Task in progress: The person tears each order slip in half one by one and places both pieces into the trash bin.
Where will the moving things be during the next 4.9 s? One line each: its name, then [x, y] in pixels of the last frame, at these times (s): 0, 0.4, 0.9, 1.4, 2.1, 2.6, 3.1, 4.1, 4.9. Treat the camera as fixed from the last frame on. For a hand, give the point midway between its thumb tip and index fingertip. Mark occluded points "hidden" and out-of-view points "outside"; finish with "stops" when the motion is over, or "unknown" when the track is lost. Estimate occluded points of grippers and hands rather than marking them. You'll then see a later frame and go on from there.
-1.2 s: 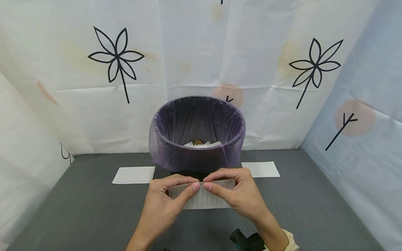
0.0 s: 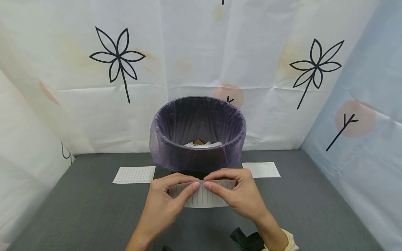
white lined order slip: [202, 195] [201, 196] [199, 199] [199, 200] [198, 199] [195, 197] [192, 193] [178, 185] [169, 183]
half of a white lined slip: hidden hidden hidden hidden hidden hidden hidden [217, 178] [226, 179]
left hand: [199, 184] [199, 186] [198, 187] [196, 185] [194, 183] [191, 181] [188, 178] [178, 170] [170, 168]
right hand: [204, 183] [203, 185] [201, 188] [201, 186] [201, 184] [202, 181] [206, 177] [219, 169] [223, 167]

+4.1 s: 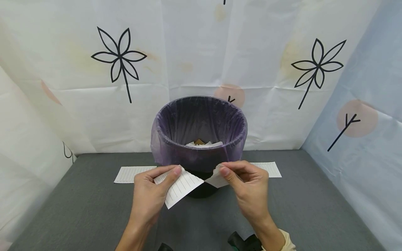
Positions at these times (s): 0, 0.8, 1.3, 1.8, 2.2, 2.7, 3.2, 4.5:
white lined order slip: [179, 185] [171, 183] [158, 170] [159, 137] [171, 113] [177, 93] [182, 86] [184, 104]
half of a white lined slip: [219, 178] [227, 179] [240, 168] [247, 134] [244, 110] [228, 87] [215, 87] [209, 102]
left hand: [180, 170] [171, 168] [160, 153] [167, 120] [177, 95] [181, 75] [188, 71] [192, 81]
right hand: [221, 169] [224, 167] [234, 153] [237, 118] [232, 92] [216, 69] [203, 70] [204, 80]

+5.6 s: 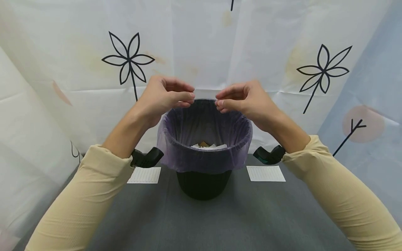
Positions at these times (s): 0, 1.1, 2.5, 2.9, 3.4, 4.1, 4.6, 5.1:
left hand: [193, 93] [197, 151] [198, 190] [190, 188] [151, 175] [128, 171] [128, 175] [126, 178]
right hand: [217, 101] [228, 150] [218, 192] [213, 194] [195, 205] [150, 200] [145, 177] [146, 171]

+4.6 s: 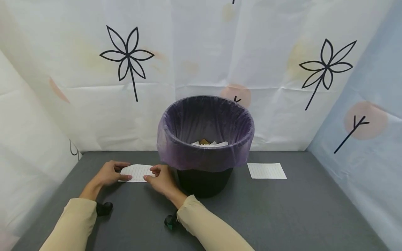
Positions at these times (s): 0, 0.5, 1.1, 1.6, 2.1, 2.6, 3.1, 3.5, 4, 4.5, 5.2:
white lined order slip: [138, 173] [136, 173] [135, 175] [138, 177] [155, 182] [177, 187] [203, 194] [207, 188] [205, 192] [209, 192] [208, 196]
left hand: [128, 172] [126, 175] [129, 171] [126, 172] [136, 179] [156, 188] [184, 191] [191, 187] [199, 185] [204, 187] [205, 187]
right hand: [145, 175] [146, 168] [144, 172] [141, 177] [152, 185] [184, 187] [214, 187] [220, 183] [218, 184] [210, 185] [208, 185]

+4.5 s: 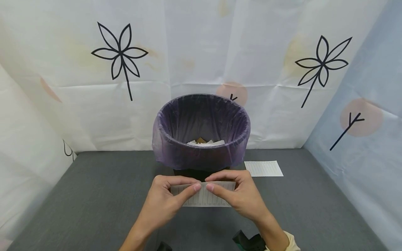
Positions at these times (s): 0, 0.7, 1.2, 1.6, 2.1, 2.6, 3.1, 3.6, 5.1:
left hand: [200, 187] [201, 187] [201, 189] [200, 189] [199, 186] [197, 185] [193, 185] [193, 184] [189, 181]

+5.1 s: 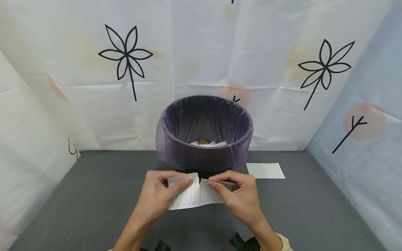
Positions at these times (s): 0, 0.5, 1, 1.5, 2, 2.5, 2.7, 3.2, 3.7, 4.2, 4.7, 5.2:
white lined order slip: [198, 192] [195, 190] [190, 187] [184, 184] [180, 181] [179, 181] [179, 181] [179, 181] [175, 180] [169, 178] [163, 170] [154, 138]
half of a white lined slip: hidden hidden hidden hidden hidden hidden hidden hidden [218, 180] [224, 177] [241, 167] [258, 131]
left hand: [192, 180] [190, 177] [188, 175] [185, 174] [182, 171] [181, 170] unknown
right hand: [208, 185] [212, 180] [213, 179] [215, 178] [217, 177] [218, 176] [218, 176] [219, 176] [222, 174] [228, 170] [245, 158] [263, 121]

